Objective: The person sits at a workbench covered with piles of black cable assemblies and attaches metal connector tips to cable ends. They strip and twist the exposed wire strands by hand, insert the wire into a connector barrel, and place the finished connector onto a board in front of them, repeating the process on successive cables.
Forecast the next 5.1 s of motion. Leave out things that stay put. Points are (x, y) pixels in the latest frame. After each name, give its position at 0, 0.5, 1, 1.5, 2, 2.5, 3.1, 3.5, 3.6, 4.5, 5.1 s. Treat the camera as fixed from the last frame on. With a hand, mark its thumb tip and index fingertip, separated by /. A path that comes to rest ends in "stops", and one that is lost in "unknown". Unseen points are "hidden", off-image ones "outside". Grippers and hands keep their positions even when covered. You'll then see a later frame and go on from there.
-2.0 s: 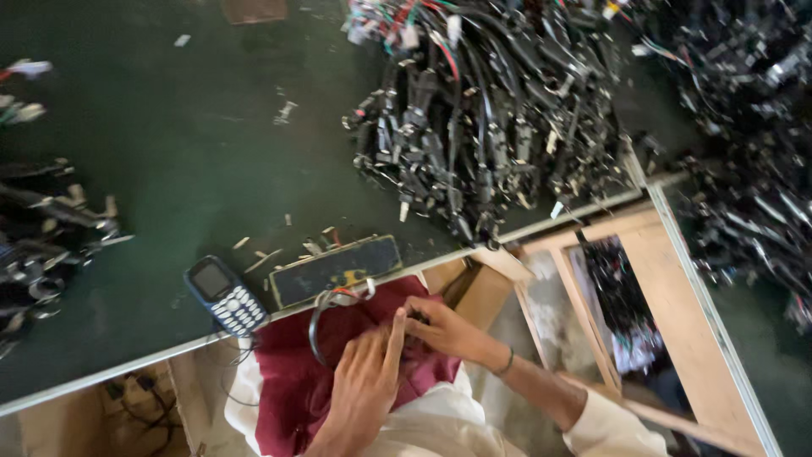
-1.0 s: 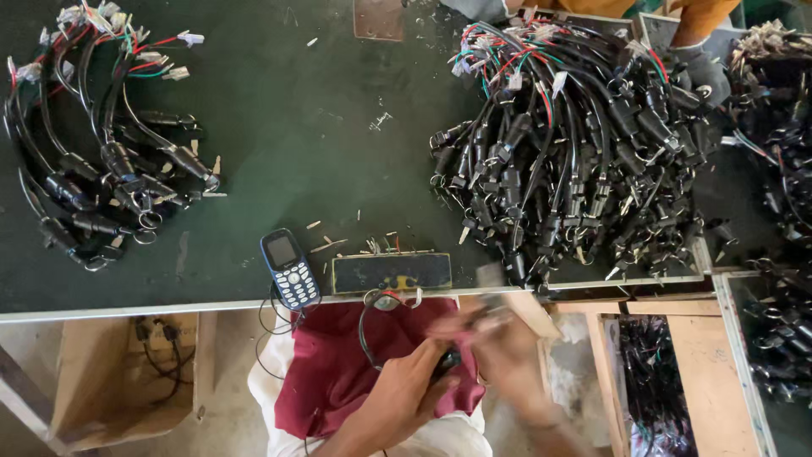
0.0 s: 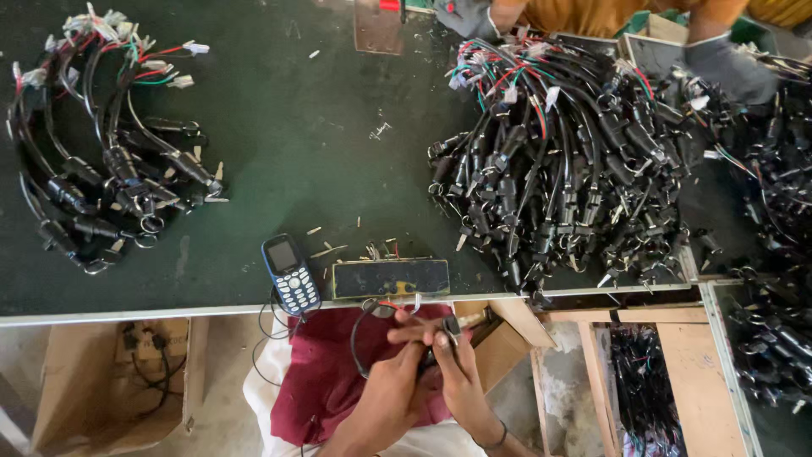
black ignition switch cable with keys: (373, 376) (392, 402) (183, 211) (186, 183) stops
black ignition switch cable with keys: hidden hidden hidden hidden hidden hidden hidden hidden (572, 90) (614, 91) (635, 81)
left hand: (421, 386)/(428, 345) (383, 436)/(412, 410) (224, 212)/(217, 192) (298, 300)/(312, 267) (342, 428)/(356, 409) (353, 401)/(374, 370) (416, 414)/(430, 399) (408, 413)/(422, 399) (406, 413)/(419, 400) (400, 409)/(413, 396) (402, 407)/(415, 393)
right hand: (440, 337)/(423, 344) (428, 405)/(418, 367) (444, 413)/(429, 385) (461, 344)/(453, 333) (452, 382)/(447, 371) (500, 334)/(484, 315) (493, 216)/(492, 213) (515, 97)/(530, 95) (542, 88)/(555, 88) (591, 99)/(608, 88) (656, 89)/(648, 80)

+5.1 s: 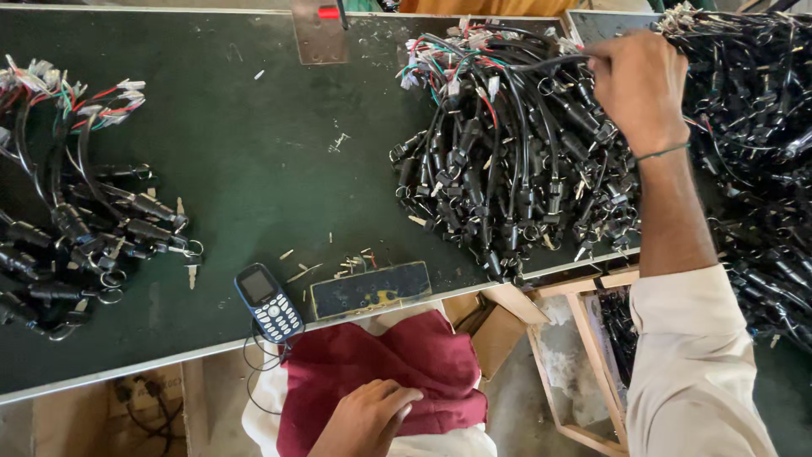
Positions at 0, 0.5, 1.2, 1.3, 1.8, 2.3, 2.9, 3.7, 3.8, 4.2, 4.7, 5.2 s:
black ignition switch cable with keys: (577, 58) (567, 60) (618, 50) (595, 82) (578, 119) (588, 120) (365, 336) (378, 389) (382, 388) (379, 390) (374, 370) (366, 395)
left hand: (404, 413)/(415, 397) (411, 423)/(422, 399) (408, 421)/(424, 395) (409, 421)/(425, 394) (413, 425)/(428, 400) (411, 413)/(424, 393) (379, 326)/(385, 307) (380, 359)/(400, 372) (397, 361)/(412, 388) (404, 389)/(409, 399) (370, 355)/(390, 369) (400, 397)/(402, 402)
right hand: (598, 63)/(589, 55) (598, 70)/(589, 58) (658, 48)/(667, 30) (579, 111)/(586, 80) (586, 74)/(590, 83) (651, 67)/(664, 58) (434, 319)/(414, 319) (407, 329)/(399, 336) (402, 330)/(402, 321) (417, 323)/(393, 345) (409, 342)/(403, 330) (406, 347)/(400, 365)

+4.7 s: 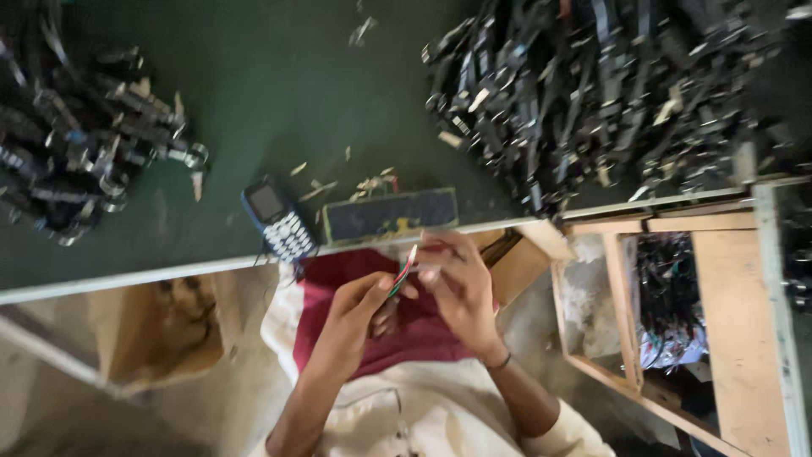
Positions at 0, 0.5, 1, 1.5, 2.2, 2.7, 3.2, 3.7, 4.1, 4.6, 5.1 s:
black ignition switch cable with keys: (388, 300) (379, 324) (379, 302) (390, 320) (384, 305) (381, 310) (391, 307) (389, 325) (398, 328) stops
left hand: (385, 284)/(405, 300) (414, 328)/(416, 332) (396, 280)/(413, 274) (410, 301)/(425, 319) (408, 289)/(413, 289) (407, 293)/(410, 296) (415, 291)/(418, 297) (406, 295)/(403, 302) (412, 299)/(417, 293) (404, 301)/(409, 296) (405, 299)/(404, 294)
right hand: (428, 276)/(423, 263) (424, 283)/(416, 300) (427, 274)/(412, 270) (413, 279)/(401, 273) (417, 268)/(419, 272) (415, 283)/(418, 287) (419, 285)/(424, 283) (411, 286)/(416, 289) (422, 278)/(427, 281) (413, 288)/(420, 292) (412, 290)/(420, 293)

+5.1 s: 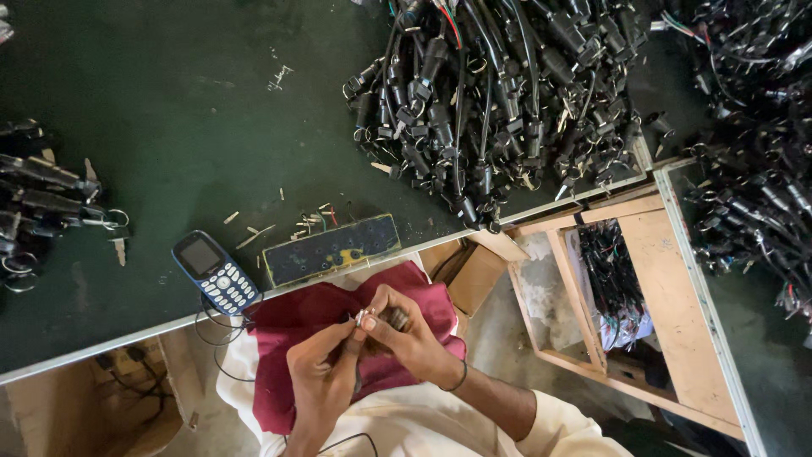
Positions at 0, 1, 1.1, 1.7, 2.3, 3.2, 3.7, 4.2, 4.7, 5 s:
black ignition switch cable with keys: (355, 366) (373, 362) (378, 362) (385, 352) (384, 350) (373, 347) (381, 351) (374, 350) stops
left hand: (361, 329)/(359, 324) (360, 306)/(373, 310) (367, 310)/(378, 311) (362, 295)/(362, 302) (363, 292)/(361, 299) (355, 278)/(351, 288) (361, 288)/(358, 296) (355, 286)/(352, 282) (345, 289)/(347, 290) (340, 285)/(344, 291)
right hand: (367, 319)/(375, 320) (405, 295)/(397, 297) (402, 291)/(389, 295) (373, 269)/(377, 287) (376, 265)/(380, 282) (383, 268)/(376, 275) (381, 269)/(377, 279) (373, 278)/(369, 284) (364, 275)/(361, 279) (363, 277)/(363, 280)

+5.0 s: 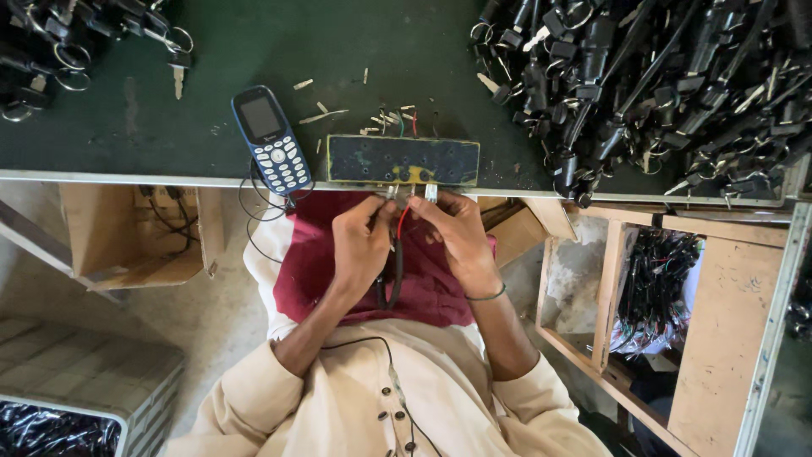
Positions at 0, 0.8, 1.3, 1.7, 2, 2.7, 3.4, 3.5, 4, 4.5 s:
black ignition switch cable with keys: (397, 277) (400, 279) (402, 279) (402, 279) (402, 280) (400, 278) (400, 273) (398, 266) (418, 284) (387, 265)
left hand: (390, 201)/(392, 209) (391, 203)/(394, 208) (396, 202)/(401, 204) (390, 201)/(398, 208) (387, 204)/(394, 211) (383, 198)/(394, 214) (397, 209)/(411, 214) (396, 207)/(411, 211) (410, 273)/(403, 264) (454, 283)/(450, 265)
right hand: (417, 201)/(414, 205) (418, 199)/(414, 204) (420, 199)/(416, 203) (421, 199)/(416, 202) (420, 199)/(417, 204) (420, 199)/(416, 204) (388, 247)/(382, 238) (396, 242)/(390, 238) (477, 253)/(479, 253) (482, 260)/(488, 261)

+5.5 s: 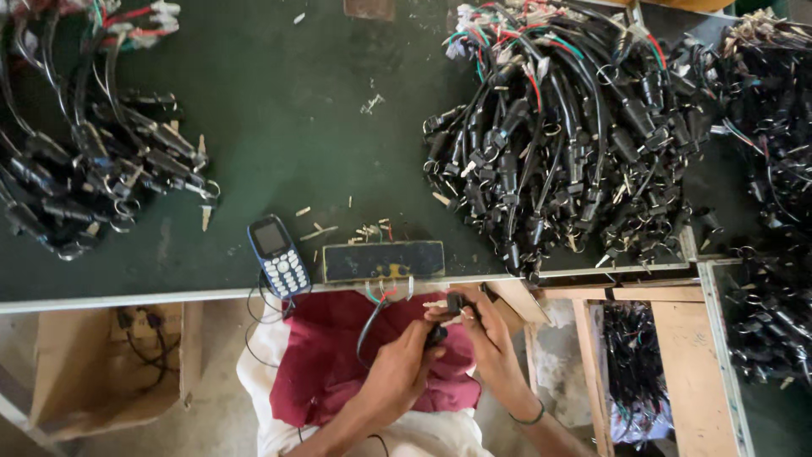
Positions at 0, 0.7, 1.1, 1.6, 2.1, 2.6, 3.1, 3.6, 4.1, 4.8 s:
black ignition switch cable with keys: (369, 359) (362, 362) (431, 452) (121, 128) (158, 159) stops
black ignition switch cable with keys: (539, 209) (539, 209) (539, 209) (512, 223) (442, 251) (390, 317) (395, 314) (398, 330) (392, 332) (388, 343)
left hand: (436, 352)/(433, 326) (410, 353)/(411, 329) outside (100, 164)/(114, 125) (396, 281)/(385, 228) (410, 306)/(422, 319) (399, 306)/(408, 287) (413, 321)/(411, 323) (410, 322)/(413, 313) (407, 330)/(407, 329)
right hand: (463, 311)/(449, 294) (446, 315)/(437, 299) (576, 336)/(573, 290) (496, 230)/(511, 227) (414, 326)/(409, 317) (437, 284)/(424, 283) (423, 301)/(422, 284) (424, 295)/(421, 299) (420, 303)/(418, 306) (409, 315)/(417, 324)

